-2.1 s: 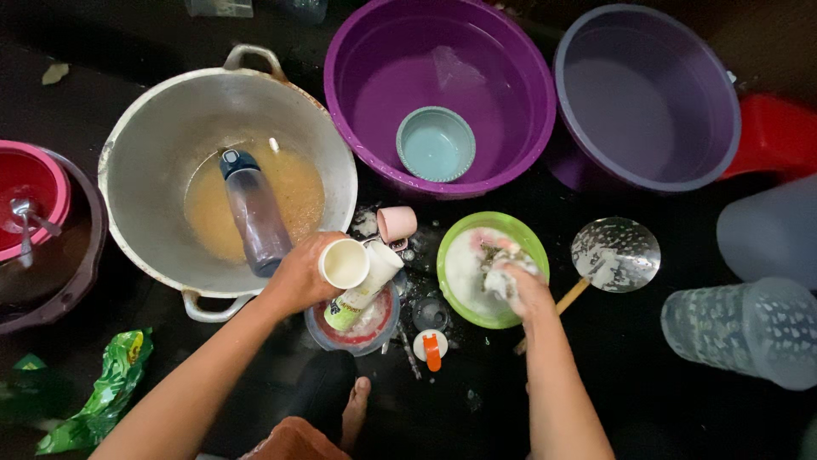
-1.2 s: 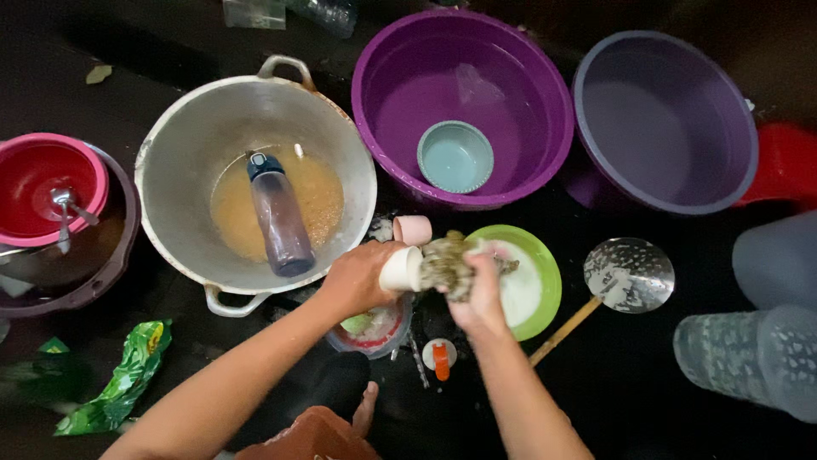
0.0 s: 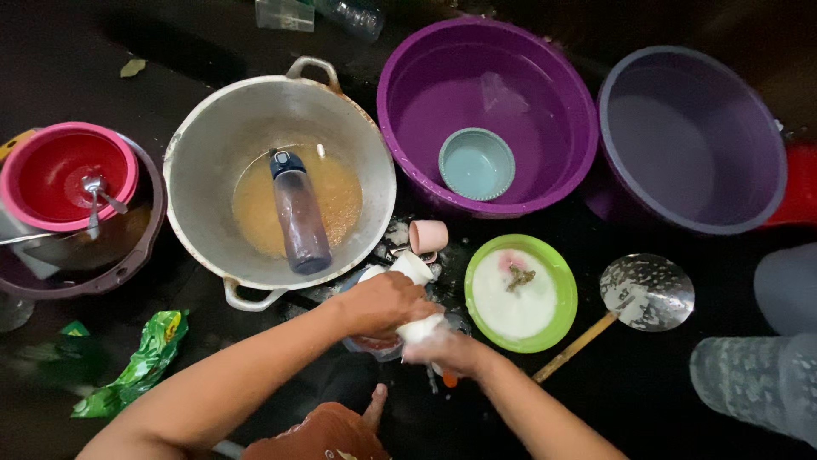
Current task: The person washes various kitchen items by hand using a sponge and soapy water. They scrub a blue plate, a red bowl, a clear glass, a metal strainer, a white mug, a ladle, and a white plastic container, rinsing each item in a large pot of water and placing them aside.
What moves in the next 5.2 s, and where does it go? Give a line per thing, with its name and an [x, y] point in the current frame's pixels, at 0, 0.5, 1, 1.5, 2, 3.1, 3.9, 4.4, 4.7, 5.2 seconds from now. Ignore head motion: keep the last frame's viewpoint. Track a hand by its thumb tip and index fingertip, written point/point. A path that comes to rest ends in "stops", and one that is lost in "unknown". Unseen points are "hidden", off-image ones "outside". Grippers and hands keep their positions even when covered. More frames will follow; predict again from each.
white plastic cup: [419, 327] [409, 305] [387, 316] [391, 288] [387, 289] [396, 307] [393, 282] [380, 243] [448, 268] [468, 285]
olive-green scrubbing sponge: [431, 340] [434, 326] [399, 289] [400, 301] [395, 286] [411, 245] [403, 231] [407, 294] [460, 330] [468, 393]
left hand: [405, 328]/[433, 314] [398, 316]/[419, 285] [403, 256]/[423, 279] [387, 249]/[412, 269] [382, 252]/[410, 266] [417, 301]/[416, 251] [374, 240]/[381, 242] [400, 243]/[363, 227] [466, 283]/[434, 249] [467, 307]/[470, 279]
right hand: [409, 338]/[405, 343] [433, 294]/[418, 292] [389, 303]/[396, 272] [387, 300]/[388, 287] [390, 295]/[392, 287] [400, 256]/[407, 233] [401, 242]/[404, 214] [424, 264]/[409, 253] [457, 299]/[446, 306] [452, 383]/[466, 372]

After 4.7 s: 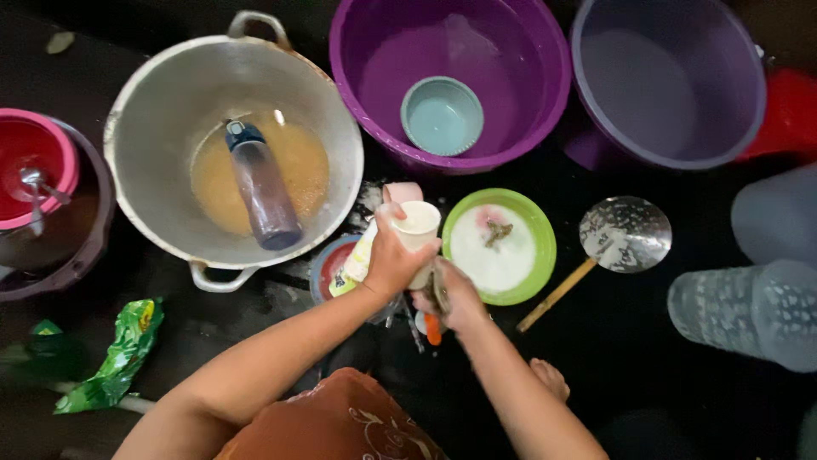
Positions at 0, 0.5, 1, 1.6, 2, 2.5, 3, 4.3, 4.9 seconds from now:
white plastic cup: [416, 230] [442, 247] [452, 231] [440, 207] stops
olive-green scrubbing sponge: [437, 291] [452, 352] [451, 334] [459, 301] [480, 282] [467, 243] [469, 251] [431, 266] [433, 256]
white lid with orange flip cap: [430, 325] [430, 325] [448, 310] [446, 287] [446, 259] [439, 257] [439, 256] [396, 240] [400, 241]
left hand: [434, 243]/[399, 212] [441, 268]/[441, 240] [434, 264]/[439, 229] [435, 277]/[434, 259] [431, 260]/[436, 252] [426, 261]/[433, 251] [421, 256]/[431, 249] [401, 238]/[415, 230] [397, 237]/[411, 234]
right hand: [431, 262]/[421, 270] [435, 344]/[449, 332] [434, 332]/[447, 315] [443, 301]/[444, 295] [468, 262]/[468, 251] [447, 237]/[443, 221] [452, 248]/[451, 224] [418, 265]/[429, 241] [427, 254]/[430, 231]

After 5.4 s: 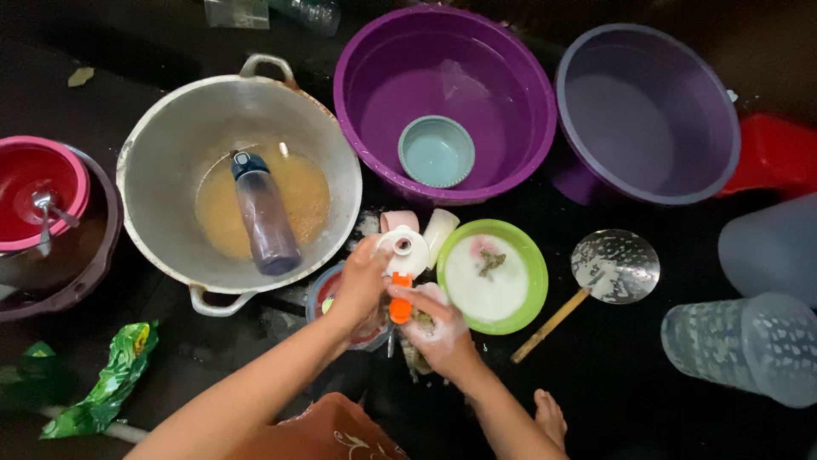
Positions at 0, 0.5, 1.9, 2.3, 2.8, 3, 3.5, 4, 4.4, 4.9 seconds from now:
olive-green scrubbing sponge: [419, 339] [447, 279] [430, 307] [453, 309] [429, 310] [418, 301] [407, 289] [404, 295] [401, 322] [397, 320]
white lid with orange flip cap: [402, 256] [417, 274] [414, 290] [419, 288] [405, 282] [403, 286] stops
left hand: [390, 252]/[398, 245] [405, 273]/[410, 258] [412, 292]/[414, 274] [412, 283]/[419, 263] [387, 257]/[411, 256] [395, 262]/[417, 262] [394, 263]/[415, 264] [395, 270]/[415, 268] stops
right hand: [404, 324]/[394, 288] [431, 282]/[443, 269] [431, 295]/[439, 281] [443, 289]/[438, 273] [432, 291]/[420, 274] [420, 287]/[422, 268] [410, 288]/[414, 276] [403, 299]/[405, 282] [389, 312]/[394, 298] [396, 310]/[400, 295]

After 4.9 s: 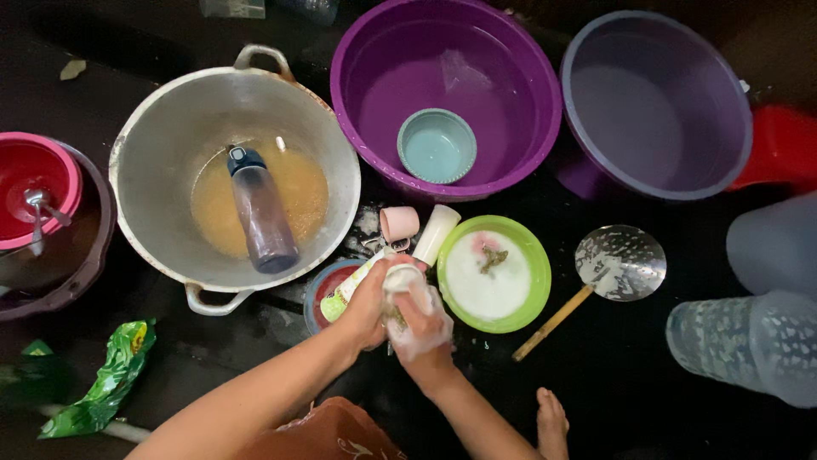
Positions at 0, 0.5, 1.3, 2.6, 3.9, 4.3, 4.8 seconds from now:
olive-green scrubbing sponge: [397, 316] [411, 334] [436, 347] [400, 276] [399, 294] [410, 273] [412, 289]
white lid with orange flip cap: [402, 282] [412, 291] [411, 239] hidden hidden hidden hidden
black bottle lid: hidden hidden [429, 311] [396, 276] [402, 266] [400, 270] [406, 277]
left hand: [391, 261]/[413, 265] [411, 279]/[425, 283] [427, 265]/[440, 243] [394, 253]/[417, 255] [387, 250]/[409, 252] [386, 251]/[407, 248] [400, 263]/[413, 259]
right hand: [396, 305]/[400, 290] [408, 315]/[409, 293] [431, 337]/[433, 314] [402, 287]/[400, 266] [394, 296]/[396, 288] [408, 277]/[409, 267] [401, 302]/[403, 282]

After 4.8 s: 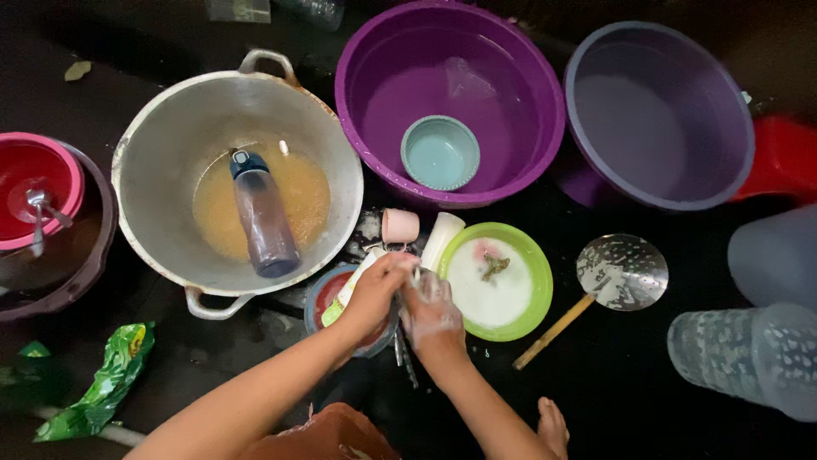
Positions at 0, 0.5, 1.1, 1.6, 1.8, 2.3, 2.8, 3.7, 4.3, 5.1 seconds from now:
olive-green scrubbing sponge: [415, 294] [431, 316] [414, 315] [424, 308] [420, 306] [436, 308] [427, 284] [401, 273] [392, 276] [431, 289]
black bottle lid: [408, 281] [409, 286] [406, 277] [403, 271] [403, 269] [403, 285] [392, 285] [418, 269] [399, 249] [398, 300]
left hand: [404, 268]/[417, 264] [420, 291]/[427, 277] [401, 269]/[400, 259] [397, 260]/[415, 245] [412, 273]/[410, 250] [397, 262]/[418, 256] [390, 253]/[419, 258] [379, 250]/[404, 257] [376, 243]/[389, 239] [401, 300]/[418, 275]
right hand: [404, 307]/[406, 287] [425, 287]/[413, 287] [418, 301]/[412, 293] [413, 293]/[416, 276] [407, 303]/[414, 276] [435, 298]/[436, 272] [431, 279]/[430, 261] [411, 295]/[413, 281] [390, 303]/[392, 288] [438, 286]/[439, 274]

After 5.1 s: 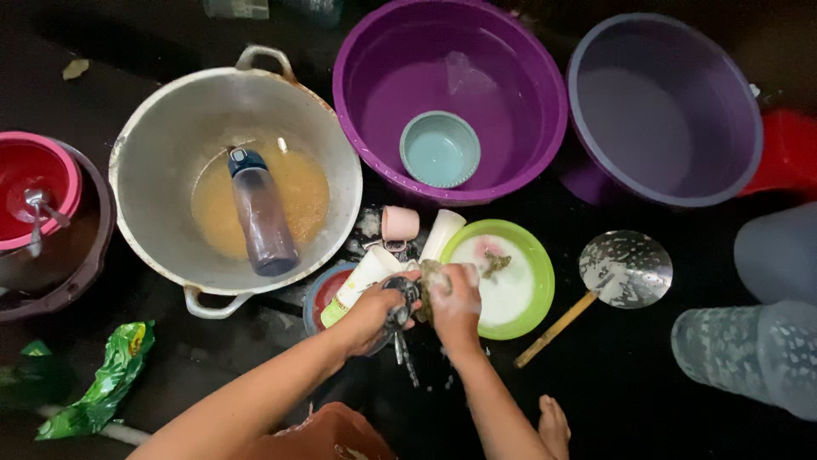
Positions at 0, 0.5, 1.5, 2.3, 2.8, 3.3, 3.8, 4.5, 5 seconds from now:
olive-green scrubbing sponge: [433, 289] [434, 301] [461, 327] [447, 318] [449, 310] [484, 290] [486, 287] [484, 289] [480, 292]
black bottle lid: [401, 299] [399, 305] [435, 330] stops
translucent water bottle with blue cap: [263, 213] [263, 213] [253, 207] [116, 190] [4, 191] outside stops
metal spoons: hidden hidden hidden [277, 144] [277, 144] [277, 144] [277, 144] [277, 144] [311, 160]
left hand: [403, 300]/[420, 274] [405, 306]/[416, 292] [288, 232]/[223, 202] [114, 204]/[122, 200] outside [94, 186]/[69, 164] [301, 197]/[287, 183] [313, 208]/[295, 195] [335, 187]/[313, 193]
right hand: [440, 286]/[441, 273] [435, 300]/[440, 292] [474, 303]/[475, 305] [456, 290]/[456, 293] [460, 284]/[460, 284] [494, 273]/[503, 267] [489, 280]/[504, 261] [483, 279]/[488, 264] [481, 281]/[482, 268]

